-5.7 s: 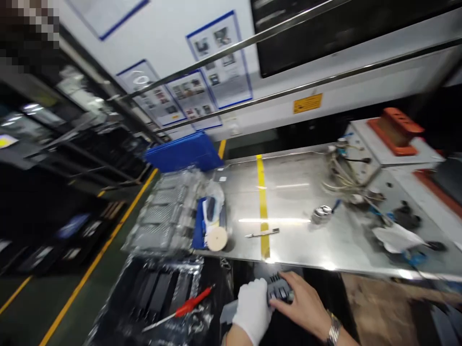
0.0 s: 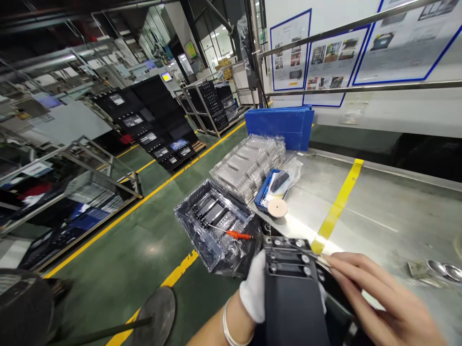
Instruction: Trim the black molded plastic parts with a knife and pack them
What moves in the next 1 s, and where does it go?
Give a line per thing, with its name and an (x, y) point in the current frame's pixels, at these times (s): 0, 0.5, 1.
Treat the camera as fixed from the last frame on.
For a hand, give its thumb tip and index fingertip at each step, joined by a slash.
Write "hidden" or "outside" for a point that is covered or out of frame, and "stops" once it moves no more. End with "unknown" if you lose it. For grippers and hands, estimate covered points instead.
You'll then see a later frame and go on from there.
black molded plastic part: (292, 300) (288, 290) (297, 296)
slim trimming knife: (325, 261) (306, 261) (331, 263)
left hand: (278, 251)/(301, 264) (246, 260)/(274, 270) (284, 290)/(275, 247)
right hand: (343, 285)/(325, 264) (328, 287)/(314, 266) (348, 286)/(330, 261)

